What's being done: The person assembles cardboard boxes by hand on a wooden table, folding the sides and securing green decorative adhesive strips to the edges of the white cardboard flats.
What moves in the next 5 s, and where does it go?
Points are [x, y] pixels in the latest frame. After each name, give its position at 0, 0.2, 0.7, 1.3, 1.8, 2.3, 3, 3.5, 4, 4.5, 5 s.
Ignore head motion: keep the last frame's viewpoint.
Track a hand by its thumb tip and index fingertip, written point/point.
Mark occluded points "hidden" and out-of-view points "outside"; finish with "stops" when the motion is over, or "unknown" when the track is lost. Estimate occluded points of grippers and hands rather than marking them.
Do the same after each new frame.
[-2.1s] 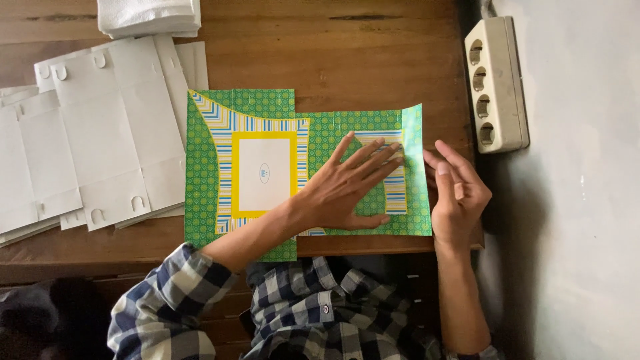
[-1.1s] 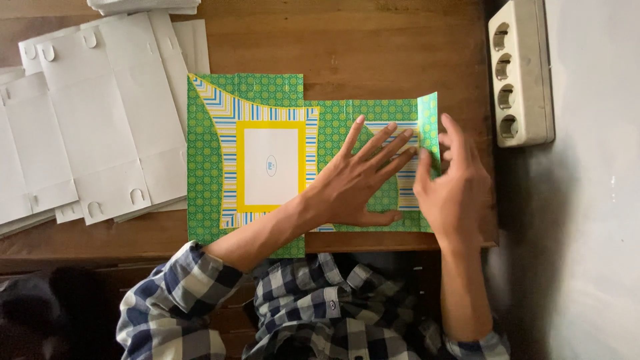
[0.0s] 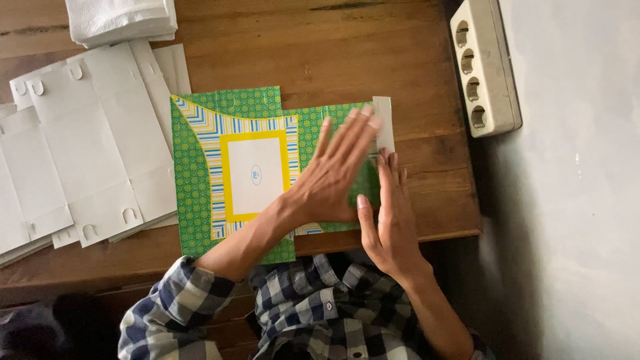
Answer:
left hand: [358, 204]/[375, 126] [370, 214]/[387, 140] [383, 210]/[382, 142] [384, 209]/[381, 146] [383, 208]/[381, 144] [384, 210]/[379, 144] stops
right hand: [362, 197]/[380, 155] [379, 198]/[412, 151] [389, 189]/[398, 150] [387, 183]/[403, 146] [385, 178]/[406, 145] [381, 166]/[401, 141] [378, 154]/[399, 138] [383, 150]/[401, 135] [383, 127]/[408, 129] [382, 153]/[407, 132] [385, 205]/[400, 143]

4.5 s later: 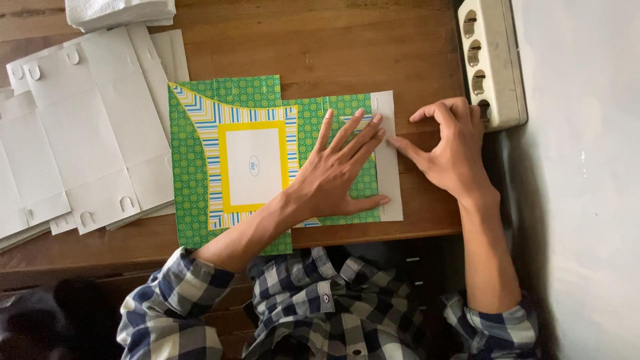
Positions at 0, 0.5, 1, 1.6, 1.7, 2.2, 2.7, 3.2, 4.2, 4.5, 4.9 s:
green and white cardboard box blank: [290, 163] [291, 163] [290, 163] [289, 162] [289, 163] [289, 164] [290, 164] [292, 164] [293, 167] [288, 169] [312, 140]
left hand: [391, 203]/[384, 134] [393, 204]/[384, 134] [393, 207]/[385, 135] [393, 208]/[384, 135] [392, 209]/[385, 135] [393, 210]/[382, 134] [393, 210]/[384, 135] [393, 209]/[384, 134] [393, 206]/[386, 130] [356, 157]/[350, 107] [285, 232]/[316, 190]
right hand: [390, 143]/[417, 123] [392, 197]/[410, 134] [390, 185]/[414, 130] [385, 149]/[412, 124] [387, 142]/[413, 118] [391, 114]/[421, 91] [391, 150]/[418, 117] [395, 192]/[424, 149] [391, 130]/[416, 99] [382, 165]/[402, 138] [456, 139]/[466, 118]

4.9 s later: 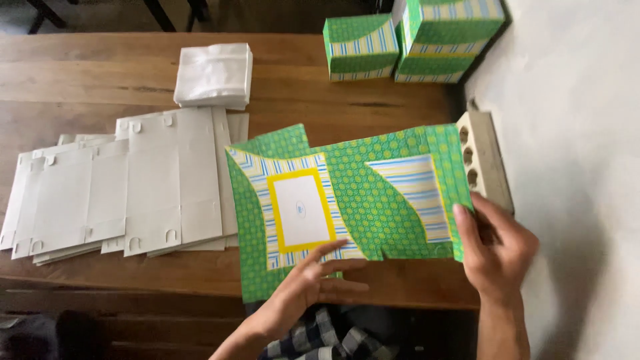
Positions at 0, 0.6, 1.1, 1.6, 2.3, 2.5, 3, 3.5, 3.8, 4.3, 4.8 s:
green and white cardboard box blank: [345, 202] [317, 217] [339, 189] [342, 190] [351, 188] stops
left hand: [320, 266]/[345, 240] [246, 195]/[295, 178] [291, 231]/[259, 199] [358, 292]/[352, 237] [366, 312]/[362, 249] [383, 293]/[380, 260] [384, 290]/[389, 277] [382, 286]/[385, 274] [384, 289]/[384, 263] [385, 288]/[381, 280] [376, 282]/[373, 265]
right hand: [458, 214]/[466, 200] [377, 298]/[356, 297] [366, 289]/[350, 284] [378, 288]/[364, 275] [402, 280]/[404, 275] [410, 281]/[417, 269] [392, 285]/[402, 273] [391, 284]/[392, 271] [392, 285]/[384, 273] [393, 272]/[397, 249] [387, 276]/[393, 250]

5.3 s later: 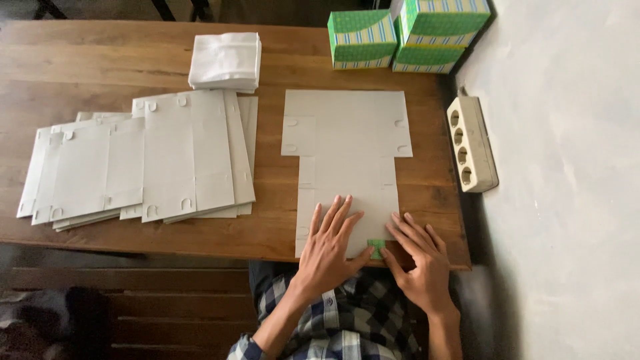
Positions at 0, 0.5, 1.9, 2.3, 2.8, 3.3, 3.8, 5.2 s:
right hand: [381, 252]/[386, 225] [381, 244]/[386, 226] [380, 258]/[381, 236] [379, 240]/[383, 235] [381, 259]/[380, 240] [378, 243]/[386, 228] [378, 254]/[380, 238] [379, 242]/[383, 238]

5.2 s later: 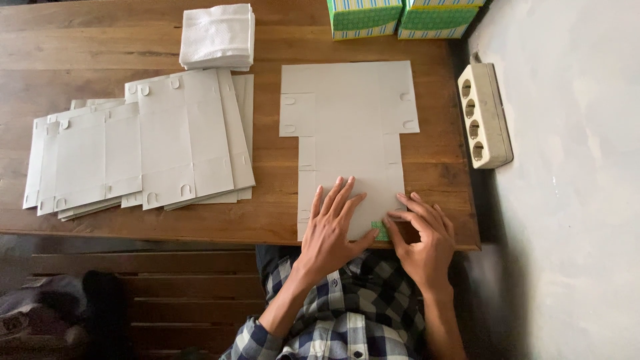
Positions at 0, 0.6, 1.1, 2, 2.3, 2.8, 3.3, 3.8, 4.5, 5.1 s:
left hand: [377, 234]/[365, 197] [374, 231]/[365, 199] [325, 257]/[295, 230] [346, 258]/[342, 246] [332, 237]/[329, 227] [333, 232]/[326, 204] [333, 241]/[326, 203] stops
right hand: [384, 220]/[389, 215] [383, 234]/[385, 217] [391, 240]/[370, 235] [347, 231]/[368, 238] [341, 232]/[369, 236] stops

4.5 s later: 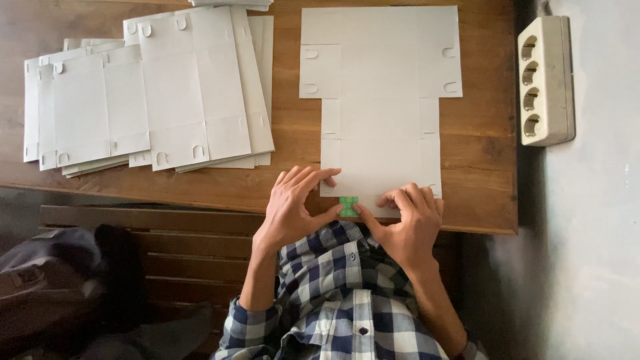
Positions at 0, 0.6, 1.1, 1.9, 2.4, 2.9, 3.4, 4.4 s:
left hand: [339, 210]/[339, 172] [341, 214]/[340, 172] [339, 203]/[339, 172] [340, 206]/[340, 174] [339, 226]/[342, 195] [336, 217]/[330, 193] [333, 207]/[323, 184] [330, 189]/[310, 181]
right hand: [352, 205]/[383, 210] [352, 205]/[382, 210] [351, 204]/[382, 208] [351, 205]/[382, 209] [403, 207]/[389, 202] [425, 209]/[422, 201] [420, 216]/[420, 206] [411, 185]/[427, 191]

